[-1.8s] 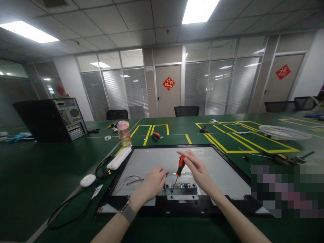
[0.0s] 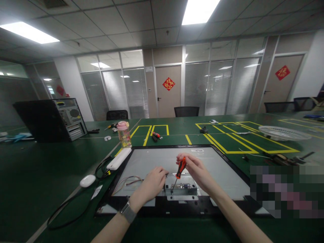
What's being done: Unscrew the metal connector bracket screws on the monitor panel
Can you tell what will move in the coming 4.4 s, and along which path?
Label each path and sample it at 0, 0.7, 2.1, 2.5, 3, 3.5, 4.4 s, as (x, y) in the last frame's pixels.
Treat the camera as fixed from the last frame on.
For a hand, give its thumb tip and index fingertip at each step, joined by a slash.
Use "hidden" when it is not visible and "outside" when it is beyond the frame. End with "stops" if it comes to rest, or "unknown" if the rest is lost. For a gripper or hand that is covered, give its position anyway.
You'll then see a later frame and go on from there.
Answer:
right hand: (185, 158)/(180, 161) (183, 162)/(178, 159) (184, 160)/(177, 154) (185, 157)/(177, 152) (183, 157)/(177, 153) (183, 159)/(177, 155) (184, 159)/(180, 159)

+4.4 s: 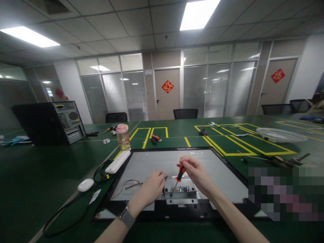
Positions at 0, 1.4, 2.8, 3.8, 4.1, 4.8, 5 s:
right hand: (183, 162)/(180, 161) (184, 161)/(178, 158) (184, 162)/(177, 155) (184, 161)/(177, 154) (181, 165)/(180, 166) (182, 162)/(178, 161) (183, 162)/(176, 158)

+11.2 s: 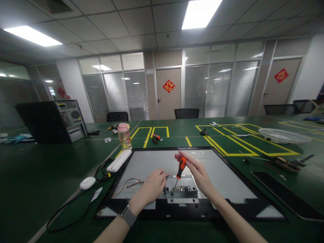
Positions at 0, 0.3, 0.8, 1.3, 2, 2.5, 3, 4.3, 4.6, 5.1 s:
right hand: (186, 161)/(178, 152) (181, 165)/(177, 159) (184, 161)/(178, 154) (182, 162)/(177, 156) (185, 160)/(179, 162) (185, 160)/(179, 159) (185, 162)/(178, 160) (183, 161)/(179, 161) (183, 162)/(177, 156) (183, 162)/(177, 156)

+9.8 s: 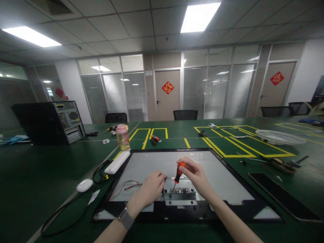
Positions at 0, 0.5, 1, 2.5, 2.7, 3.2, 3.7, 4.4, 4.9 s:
right hand: (179, 167)/(176, 165) (183, 165)/(178, 161) (182, 165)/(179, 163) (182, 162)/(175, 154) (178, 167)/(176, 162) (180, 167)/(176, 162) (179, 166)/(177, 164) (180, 166)/(180, 170) (183, 161)/(177, 161)

